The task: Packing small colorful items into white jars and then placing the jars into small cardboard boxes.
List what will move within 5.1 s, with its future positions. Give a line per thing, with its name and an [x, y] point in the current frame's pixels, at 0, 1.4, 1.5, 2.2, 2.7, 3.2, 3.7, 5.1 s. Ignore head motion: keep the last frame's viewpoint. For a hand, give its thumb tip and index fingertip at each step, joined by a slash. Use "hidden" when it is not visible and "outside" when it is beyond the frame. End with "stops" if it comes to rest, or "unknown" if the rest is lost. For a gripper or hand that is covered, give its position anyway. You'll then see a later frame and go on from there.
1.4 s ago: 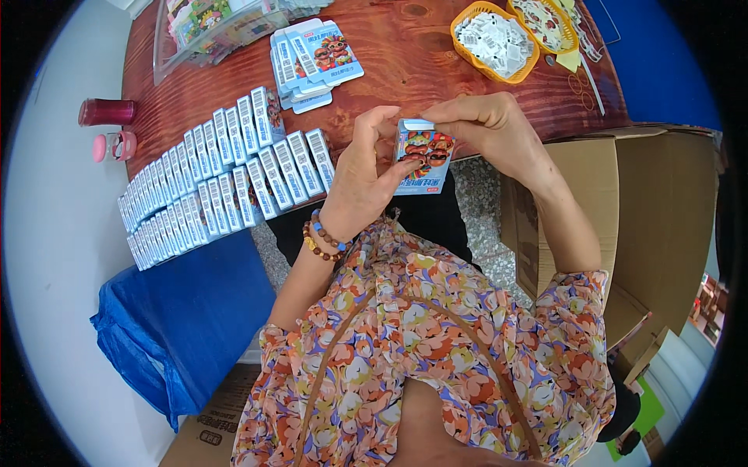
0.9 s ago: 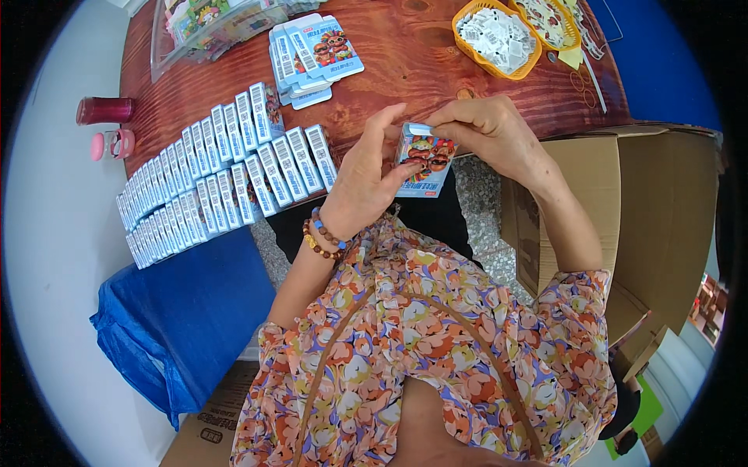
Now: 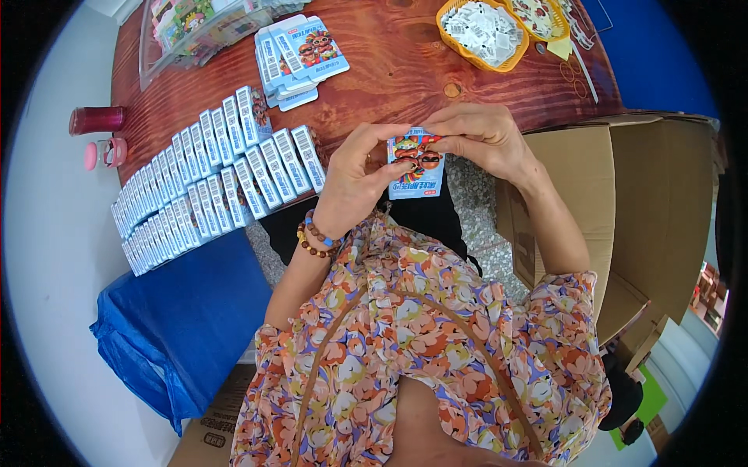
small blue cartoon cardboard box: [416, 163] [325, 158] stops
small blue cartoon cardboard box: [310, 50] [306, 66] [309, 77] [390, 84] [373, 92] [384, 117] [398, 145] [401, 150]
left hand: [408, 166]/[408, 129] [303, 77]/[261, 63] [307, 74]/[261, 48] [402, 121]/[338, 52] [390, 111]/[353, 74] [375, 125]/[340, 74] [390, 150]/[376, 100] [394, 153]/[383, 97]
right hand: [439, 147]/[426, 133] [375, 81]/[358, 66] [380, 108]/[363, 93] [405, 60]/[393, 57] [412, 84]/[414, 55] [422, 97]/[413, 70] [426, 104]/[414, 91] [435, 125]/[413, 99]

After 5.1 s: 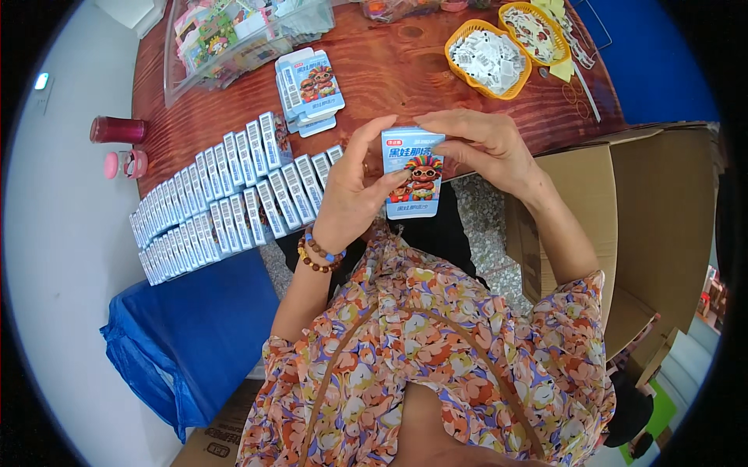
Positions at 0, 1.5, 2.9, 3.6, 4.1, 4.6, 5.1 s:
small blue cartoon cardboard box: [413, 173] [303, 117] [360, 98] [355, 110] [355, 113] [354, 112] [363, 119]
pale green flat sachet: hidden outside [358, 77] [354, 105] [354, 109] [351, 108] [362, 115]
left hand: [406, 175]/[395, 123] [340, 136]/[278, 104] [378, 123]/[326, 71] [374, 138]/[319, 79] [374, 142]/[320, 84] [374, 144]/[320, 84] [375, 150]/[326, 89]
right hand: [444, 149]/[422, 125] outside [390, 83]/[376, 65] outside outside outside outside

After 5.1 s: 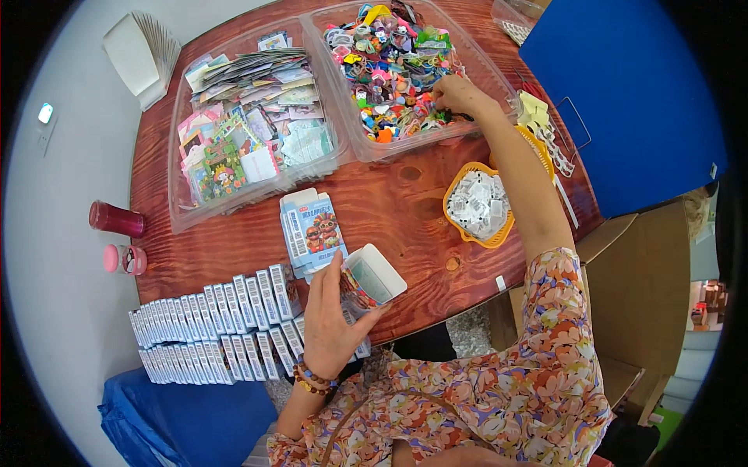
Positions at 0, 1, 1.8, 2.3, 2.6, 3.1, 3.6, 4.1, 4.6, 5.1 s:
small blue cartoon cardboard box: [369, 281] [397, 280] [421, 276] [433, 254] [434, 255] [430, 271] [425, 269] [420, 262] [402, 262] [409, 276]
small white printed tag: hidden hidden [483, 183] [480, 202] [448, 237] hidden hidden hidden hidden hidden
small white plastic piece: hidden hidden hidden hidden hidden hidden [533, 148] [495, 180] hidden hidden
left hand: [379, 306]/[337, 252] [407, 303]/[374, 261] [427, 299]/[401, 252] [433, 280]/[412, 234] [438, 277]/[415, 232] [434, 293]/[408, 249] [429, 293]/[401, 249] [427, 289]/[395, 247] [420, 284]/[374, 249] [414, 293]/[381, 258]
right hand: [436, 105]/[438, 100] [461, 214]/[459, 204] [485, 180]/[486, 181] [482, 207]/[478, 200] [455, 244]/[453, 229] [510, 145]/[518, 143] [534, 140]/[533, 138] [511, 181]/[506, 172] [437, 269]/[436, 255] [425, 277]/[432, 240]

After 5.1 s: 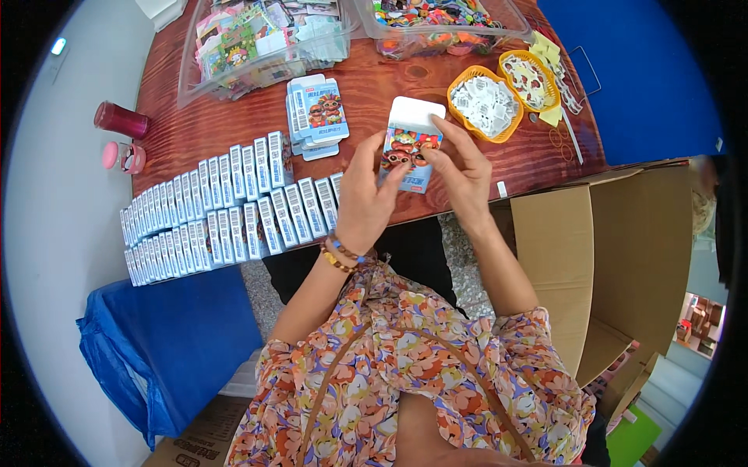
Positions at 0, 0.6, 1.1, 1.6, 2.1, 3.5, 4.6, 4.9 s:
small blue cartoon cardboard box: [409, 152] [415, 186] [415, 194] [412, 198] [413, 187] [353, 202] [362, 218] [362, 218]
small blue cartoon cardboard box: [319, 111] [319, 111] [319, 111] [319, 111] [319, 111] [317, 109] [365, 125] [396, 121]
left hand: [413, 170]/[383, 130] [399, 201]/[390, 158] [403, 204]/[387, 163] [402, 207]/[381, 159] [405, 198]/[398, 159] [373, 202]/[358, 162] [348, 128]/[338, 108] [400, 160]/[353, 90]
right hand: [426, 156]/[436, 117] [433, 179]/[427, 156] [433, 154]/[419, 151] [434, 174]/[416, 161] [431, 180]/[420, 158] [353, 135]/[339, 116] [387, 118]/[384, 112] [402, 100]/[397, 104]

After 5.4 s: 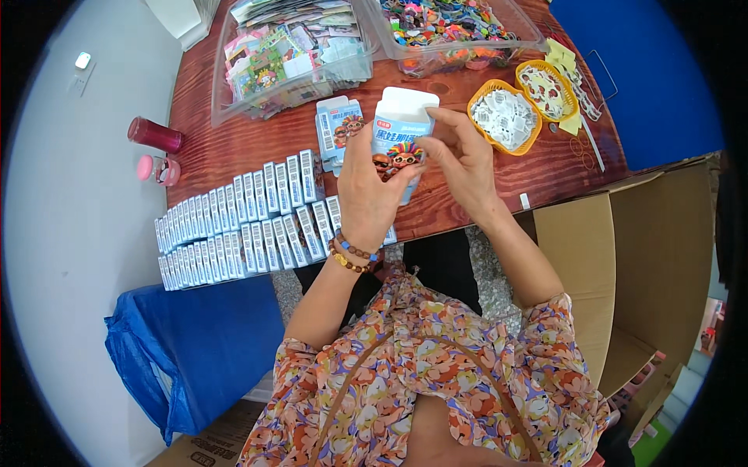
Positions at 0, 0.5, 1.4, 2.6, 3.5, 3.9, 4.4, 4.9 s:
small blue cartoon cardboard box: [401, 142] [411, 179] [411, 202] [423, 204] [294, 160] [294, 154] [333, 135] [375, 131]
pale green flat sachet: hidden hidden hidden hidden [350, 58] [356, 52] [377, 68] [389, 114]
left hand: [412, 167]/[370, 123] [410, 191]/[388, 143] [412, 211]/[388, 161] [418, 202]/[413, 160] [356, 193]/[298, 146] [358, 187]/[308, 147] [366, 164]/[322, 128] [396, 163]/[355, 114]
right hand: [424, 143]/[428, 113] [441, 154]/[428, 139] [432, 167]/[417, 162] [446, 173]/[429, 161] [351, 57]/[347, 43] [354, 46]/[352, 36] [392, 33]/[390, 33] [415, 120]/[408, 100]

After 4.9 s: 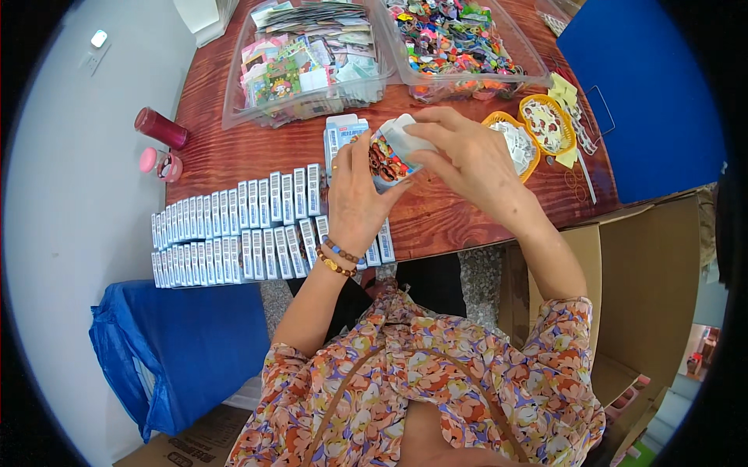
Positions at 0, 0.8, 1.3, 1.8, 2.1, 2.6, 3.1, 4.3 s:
small blue cartoon cardboard box: [393, 154] [392, 181] [384, 177] [387, 178] [388, 177] [400, 163] [426, 181] [457, 217]
pale green flat sachet: [403, 139] [395, 193] [386, 189] [389, 191] [391, 190] [397, 176] hidden hidden
left hand: [403, 185]/[369, 134] [406, 208]/[370, 155] [400, 206]/[361, 150] [400, 207]/[364, 153] [400, 205]/[363, 153] [402, 194]/[370, 141] [429, 208]/[406, 155] [455, 247]/[441, 191]
right hand: [428, 147]/[423, 127] [465, 55]/[472, 56] [471, 62]/[479, 66] [471, 60]/[468, 59] [468, 60]/[467, 58] [469, 43]/[467, 46] [446, 163]/[434, 145] [520, 136]/[518, 134]

